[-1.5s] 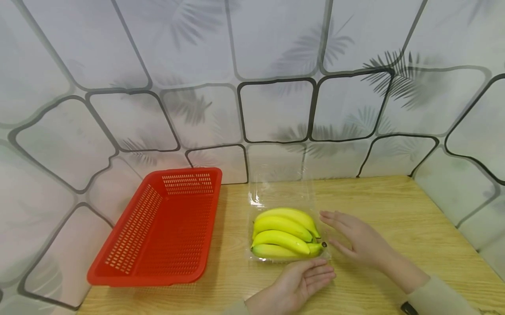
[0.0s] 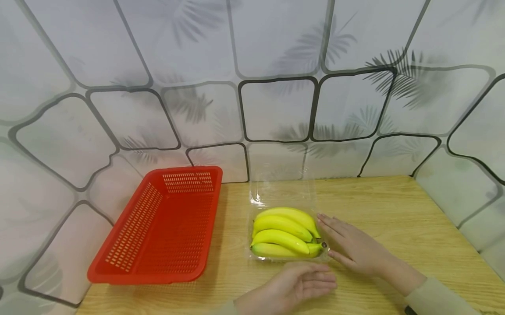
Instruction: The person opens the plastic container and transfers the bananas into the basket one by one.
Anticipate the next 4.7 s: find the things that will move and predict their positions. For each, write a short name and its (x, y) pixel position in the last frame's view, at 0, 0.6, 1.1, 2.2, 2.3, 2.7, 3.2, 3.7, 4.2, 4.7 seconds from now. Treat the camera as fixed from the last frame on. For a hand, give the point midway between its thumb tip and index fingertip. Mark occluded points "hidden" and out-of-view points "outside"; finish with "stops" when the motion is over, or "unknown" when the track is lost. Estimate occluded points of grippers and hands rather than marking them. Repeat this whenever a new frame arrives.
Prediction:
left hand: (324, 267) (310, 245) (294, 231) (272, 227) (273, 229) (275, 235) (275, 237) stops

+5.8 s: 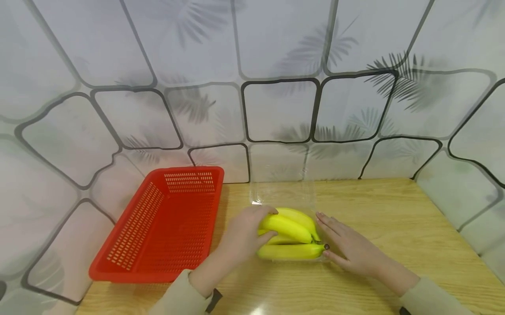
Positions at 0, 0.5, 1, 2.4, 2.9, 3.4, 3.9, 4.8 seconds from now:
small yellow banana: (282, 224) (250, 206) (224, 195) (179, 187) (177, 198) (179, 202) (181, 211) (178, 208)
left hand: (277, 223) (250, 208) (225, 195) (177, 188) (174, 198) (178, 202) (179, 208) (176, 195)

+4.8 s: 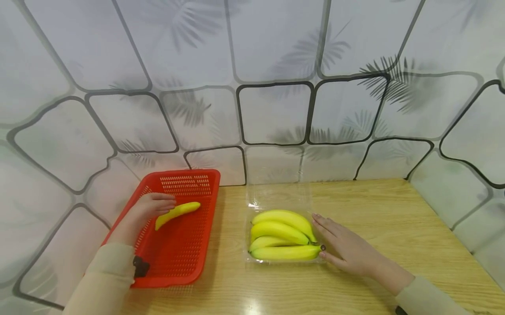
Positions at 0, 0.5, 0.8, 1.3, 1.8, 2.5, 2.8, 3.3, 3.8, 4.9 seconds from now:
left hand: (173, 198) (185, 192) (196, 192) (214, 197) (232, 202) (257, 224) (267, 233) (277, 243) (281, 248) (280, 251)

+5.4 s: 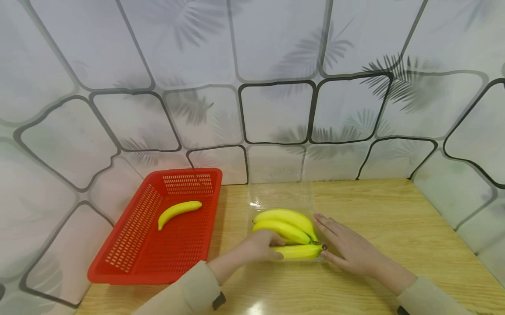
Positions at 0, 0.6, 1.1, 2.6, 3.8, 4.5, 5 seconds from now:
large yellow banana with green stem: (288, 251) (288, 252) (287, 252) (287, 252) (289, 250) (290, 245) (287, 239)
left hand: (283, 251) (282, 251) (282, 251) (281, 251) (280, 246) (279, 241) (275, 235)

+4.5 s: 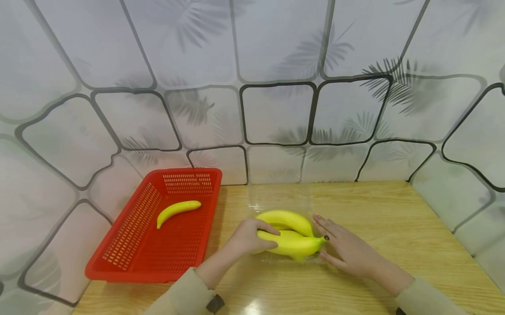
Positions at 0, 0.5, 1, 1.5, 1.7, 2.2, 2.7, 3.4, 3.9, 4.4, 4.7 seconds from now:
large yellow banana with green stem: (290, 245) (287, 239) (278, 226) (261, 218) (251, 215) (228, 204) (221, 201) (191, 205) (176, 212) (176, 221) (177, 225)
left hand: (278, 241) (274, 235) (266, 224) (249, 215) (239, 211) (218, 203) (196, 203) (168, 206) (160, 212) (162, 217) (164, 220)

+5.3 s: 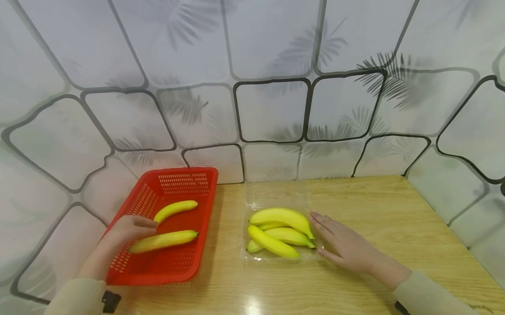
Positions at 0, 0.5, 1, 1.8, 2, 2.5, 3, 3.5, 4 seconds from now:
left hand: (158, 226) (158, 218) (166, 206) (194, 204) (202, 206) (218, 210) (233, 214) (245, 218) (252, 223)

